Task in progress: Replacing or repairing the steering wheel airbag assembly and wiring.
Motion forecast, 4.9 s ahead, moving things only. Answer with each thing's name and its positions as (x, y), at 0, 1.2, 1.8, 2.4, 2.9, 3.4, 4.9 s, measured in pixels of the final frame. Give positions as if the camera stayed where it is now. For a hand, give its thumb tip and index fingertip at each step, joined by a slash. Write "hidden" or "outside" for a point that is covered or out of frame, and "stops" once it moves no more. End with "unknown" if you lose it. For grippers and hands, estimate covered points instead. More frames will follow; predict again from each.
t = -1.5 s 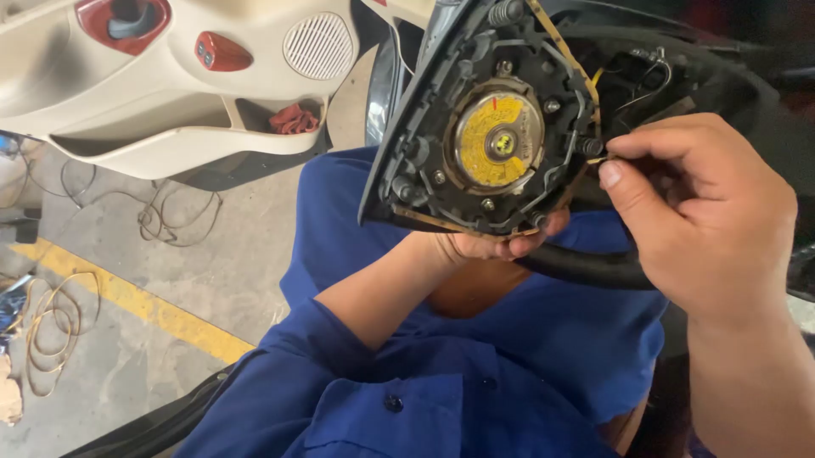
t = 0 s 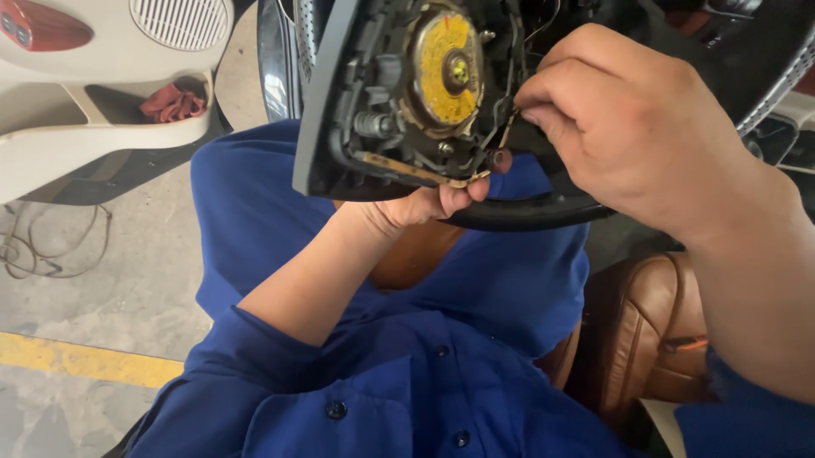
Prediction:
airbag module with yellow label: (414, 83) (424, 82) (426, 85) (428, 84) (425, 69) (426, 76) (414, 141)
thin gray-black horn wire: (541, 28) hidden hidden (532, 71) (553, 13) (555, 17) (578, 34)
left hand: (437, 106)/(496, 133) (443, 104)/(501, 140) (447, 104)/(510, 144) (455, 102)/(502, 137) (438, 95)/(504, 118) (447, 103)/(507, 158) (462, 133)/(511, 154)
right hand: (529, 115)/(529, 101) (539, 125)/(546, 103) (537, 116)/(539, 100) (538, 120)/(540, 106) (534, 126)/(546, 109) (528, 114)/(537, 108) outside

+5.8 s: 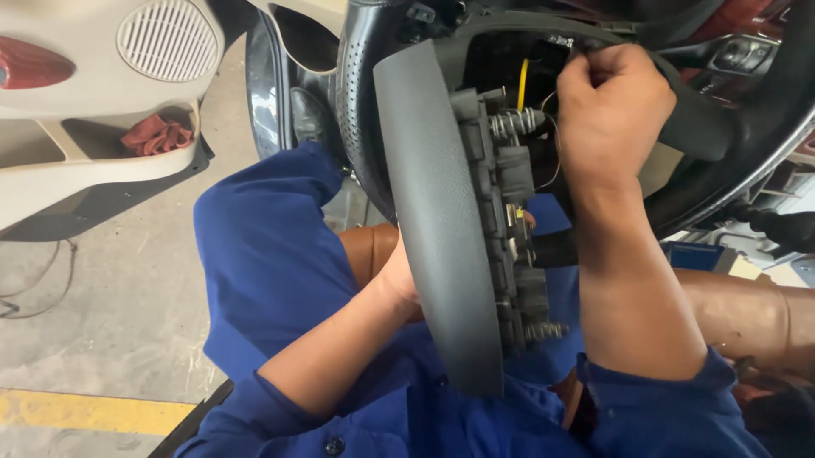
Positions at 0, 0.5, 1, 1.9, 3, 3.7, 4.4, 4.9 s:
airbag module with yellow label: (465, 219) (454, 221) (443, 221) (378, 219) (384, 230) (372, 192) (394, 191) (415, 180)
thin gray-black horn wire: (545, 104) (544, 111) (542, 106) (573, 113) (567, 110) (554, 112) (562, 103) (559, 113)
left hand: (474, 199)/(523, 218) (477, 201)/(525, 218) (462, 202)/(510, 209) (409, 250)/(438, 252) (392, 263)/(420, 261) (388, 265)/(414, 260) (465, 220)/(492, 215) (464, 211)/(497, 214)
right hand: (583, 58)/(588, 62) (578, 64)/(583, 52) (582, 58)/(586, 55) (640, 115)/(656, 99) (628, 99)/(635, 93) (559, 121)/(568, 105) (565, 113)/(580, 90) (566, 125)/(576, 101)

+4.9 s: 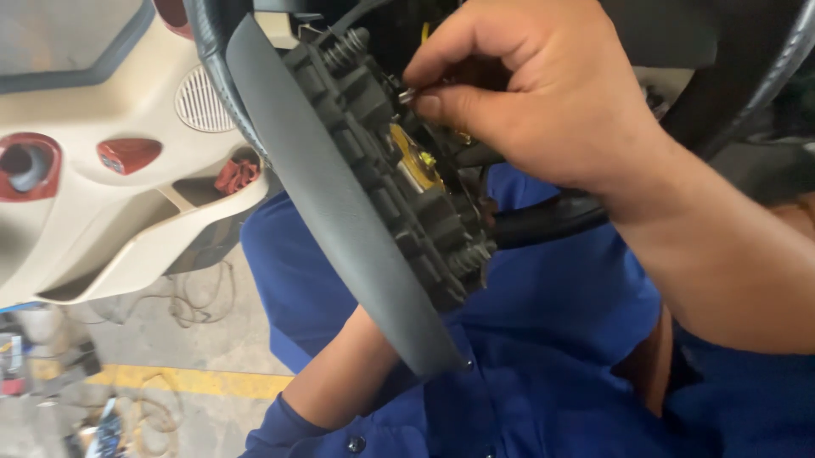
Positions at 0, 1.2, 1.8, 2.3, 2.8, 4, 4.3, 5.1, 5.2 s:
airbag module with yellow label: (363, 191) (318, 196) (312, 189) (292, 200) (288, 201) (304, 198) (297, 196) (321, 215) (340, 218)
thin gray-black horn wire: (409, 95) hidden hidden hidden hidden hidden hidden (427, 25) (427, 25)
left hand: (423, 206)/(467, 196) (432, 218)/(435, 194) (384, 226)/(390, 206) (367, 247)/(376, 228) (364, 253)/(373, 234) (371, 263)/(384, 242) (372, 264)/(386, 244) (421, 244)/(435, 217) (421, 246)/(436, 217)
right hand: (425, 103)/(421, 75) (431, 98)/(406, 81) (439, 95)/(423, 79) (446, 88)/(426, 73) (462, 90)/(436, 74) (462, 88)/(456, 75) (440, 97)/(447, 75) (588, 295)/(558, 199) (580, 399)/(593, 231)

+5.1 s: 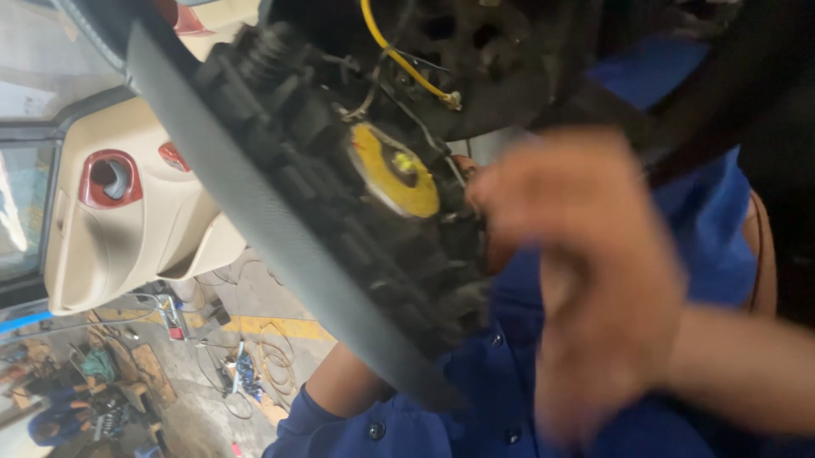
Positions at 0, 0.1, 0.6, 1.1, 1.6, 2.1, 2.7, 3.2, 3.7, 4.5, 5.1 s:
airbag module with yellow label: (318, 210) (337, 212) (410, 169) (329, 213) (298, 163) (395, 175) (383, 168) (388, 166) (391, 172) (437, 251) (416, 233)
thin gray-black horn wire: (386, 57) (386, 57) (386, 57) (386, 57) (386, 57) (386, 57) outside outside (313, 6) (300, 69) (327, 48)
left hand: (421, 232)/(441, 198) (421, 234)/(442, 198) (303, 232)/(381, 168) (120, 303)/(236, 134) (26, 179)/(229, 120) (230, 110)/(269, 92) (255, 214)/(304, 107) (258, 208)/(311, 120) (259, 237)/(295, 112) (274, 193)/(239, 205) (294, 161)/(277, 177)
right hand: (523, 325)/(492, 207) (516, 443)/(528, 248) (467, 310)/(584, 123) (437, 316)/(472, 130) (448, 279)/(457, 94) (494, 210)/(492, 77) (575, 142)/(512, 170) (583, 140)/(514, 170) (584, 125)/(518, 166) (545, 195)/(523, 210) (554, 155)/(505, 183)

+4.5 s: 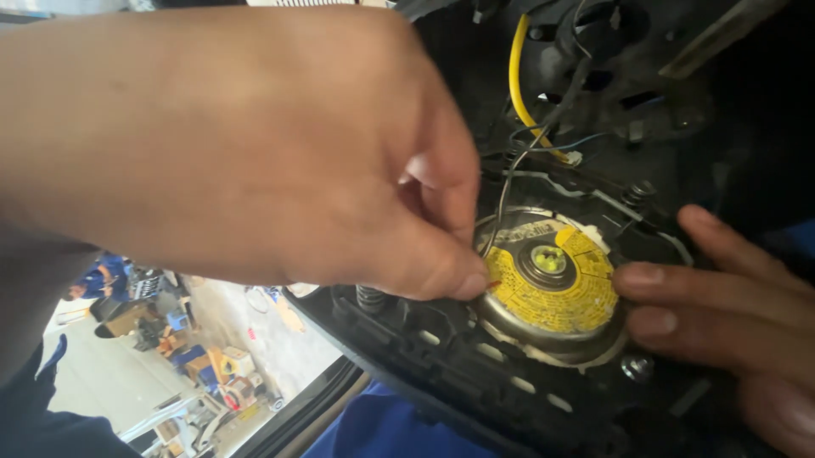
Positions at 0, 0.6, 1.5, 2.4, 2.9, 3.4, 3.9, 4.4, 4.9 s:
airbag module with yellow label: (535, 324) (541, 319) (563, 307) (603, 299) (596, 268) (599, 241) (593, 285) (598, 318) (599, 321)
thin gray-black horn wire: (541, 134) (574, 119) (578, 121) (599, 88) stops
left hand: (448, 265)/(399, 259) (492, 244)/(457, 246) (474, 266)/(450, 239) (437, 92)/(459, 87) (463, 283)/(436, 157) (452, 257)/(442, 192) (453, 290)/(445, 237) (457, 273)/(459, 246) (470, 291)/(457, 246)
right hand: (702, 340)/(653, 328) (778, 342)/(664, 309) (742, 367)/(728, 318) (666, 452)/outside (627, 427)/outside (680, 429)/outside (639, 412)/outside outside outside

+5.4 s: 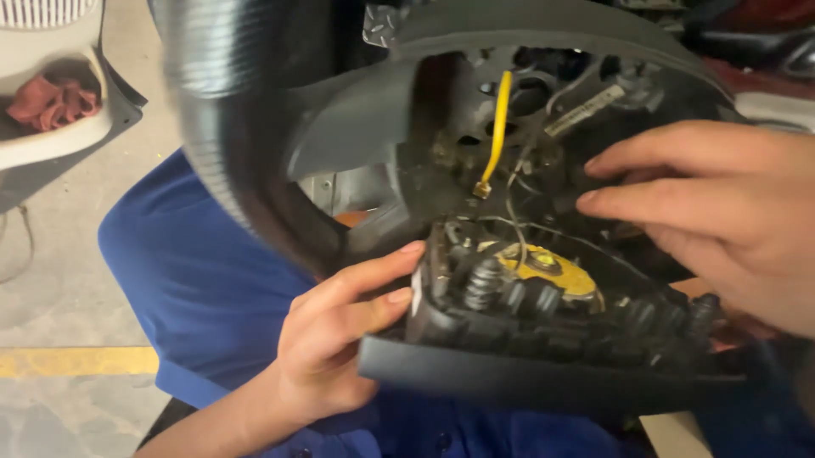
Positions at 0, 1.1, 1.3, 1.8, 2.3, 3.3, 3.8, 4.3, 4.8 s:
airbag module with yellow label: (548, 324) (546, 307) (544, 312) (547, 315) (559, 314) (566, 326) (571, 336) (568, 331) (586, 308)
thin gray-black horn wire: (522, 159) (487, 157) (486, 155) (472, 154) (501, 151) (507, 239) stops
yellow airbag cable with connector: (498, 134) (498, 134) (498, 134) (475, 130) (495, 123) (502, 124) (504, 116) (528, 148) (598, 108)
left hand: (416, 335)/(403, 295) (411, 320)/(392, 285) (405, 316)/(391, 286) (412, 321)/(394, 290) (411, 311)/(402, 288) (420, 333)/(403, 302) (427, 333)/(413, 297) (441, 344)/(417, 300) (449, 333)/(425, 289)
right hand: (641, 210)/(592, 188) (569, 187)/(518, 167) (565, 174)/(517, 164) (534, 174)/(482, 175) (561, 181)/(541, 159) (693, 213)/(684, 176) (555, 158)/(497, 124) (537, 173)/(565, 117) (607, 106)/(631, 81)

